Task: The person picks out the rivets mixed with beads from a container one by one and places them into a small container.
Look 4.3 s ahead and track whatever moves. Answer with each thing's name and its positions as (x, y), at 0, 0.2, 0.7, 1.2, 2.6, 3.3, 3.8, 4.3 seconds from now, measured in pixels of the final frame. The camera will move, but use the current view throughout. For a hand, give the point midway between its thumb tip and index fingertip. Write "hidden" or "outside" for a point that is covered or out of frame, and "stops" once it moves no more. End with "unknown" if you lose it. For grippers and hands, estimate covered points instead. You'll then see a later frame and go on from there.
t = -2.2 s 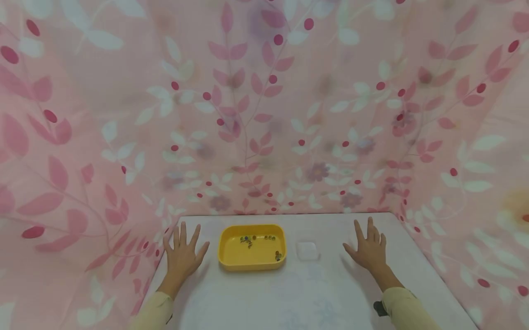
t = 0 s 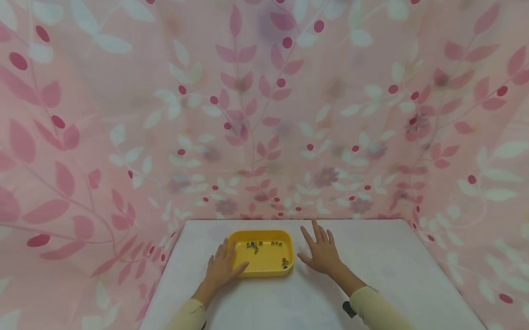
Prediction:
right hand: (299, 242) (301, 244) (286, 240) (273, 240) (256, 249) (254, 253) (251, 257) (251, 260)

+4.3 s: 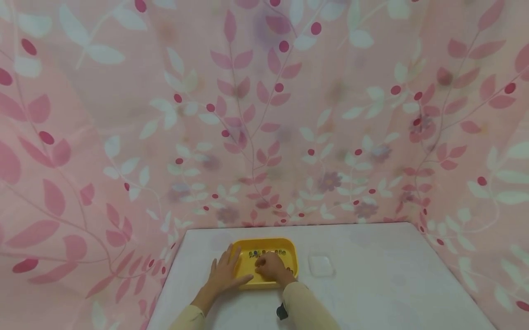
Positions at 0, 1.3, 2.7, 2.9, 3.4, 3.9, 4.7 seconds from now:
right hand: (253, 269) (258, 270) (255, 266) (254, 266) (251, 264) (253, 262) (256, 257)

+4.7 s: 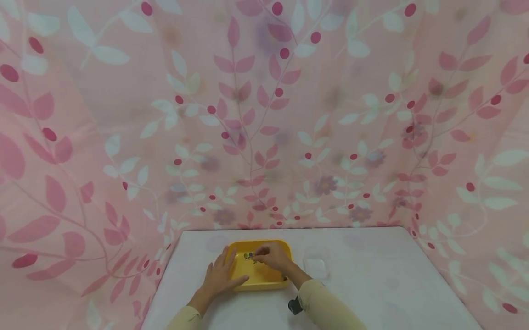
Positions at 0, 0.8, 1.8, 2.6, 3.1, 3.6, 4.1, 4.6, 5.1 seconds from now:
small metal rivet: (253, 258) (263, 253) (276, 248) (293, 249) (304, 250) (311, 250) (317, 253) (320, 258) (320, 260)
right hand: (252, 259) (260, 256) (274, 249) (292, 250) (302, 252) (310, 252) (317, 255) (319, 260) (320, 262)

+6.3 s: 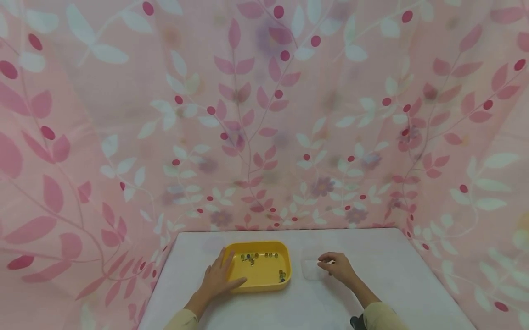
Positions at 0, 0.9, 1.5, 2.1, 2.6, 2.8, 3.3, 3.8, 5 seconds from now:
right hand: (317, 264) (316, 245) (308, 245) (295, 247) (285, 250) (280, 250) (267, 252) (260, 255) (248, 261)

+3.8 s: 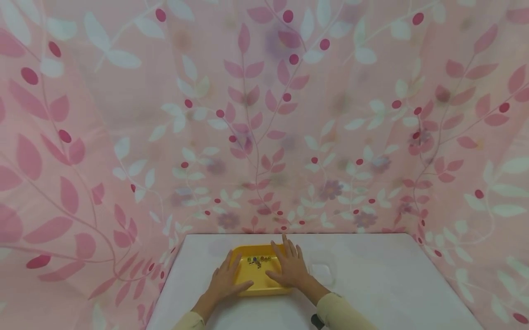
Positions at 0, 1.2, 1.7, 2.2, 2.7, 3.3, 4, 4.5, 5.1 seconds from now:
right hand: (267, 258) (255, 265) (253, 268) (254, 269) (253, 271) (257, 274) stops

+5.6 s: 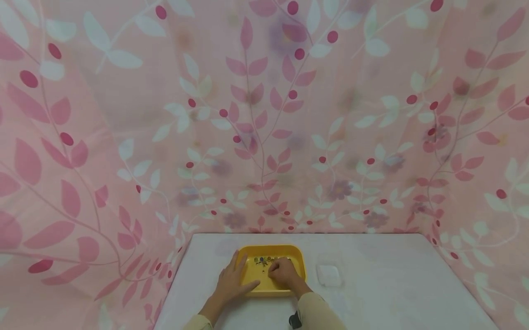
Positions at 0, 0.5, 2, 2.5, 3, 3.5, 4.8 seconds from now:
small metal rivet: hidden hidden (259, 261) (268, 259) (278, 255) (297, 247) (328, 248)
right hand: (267, 276) (266, 274) (259, 262) (266, 260) (276, 257) (296, 248) (328, 248)

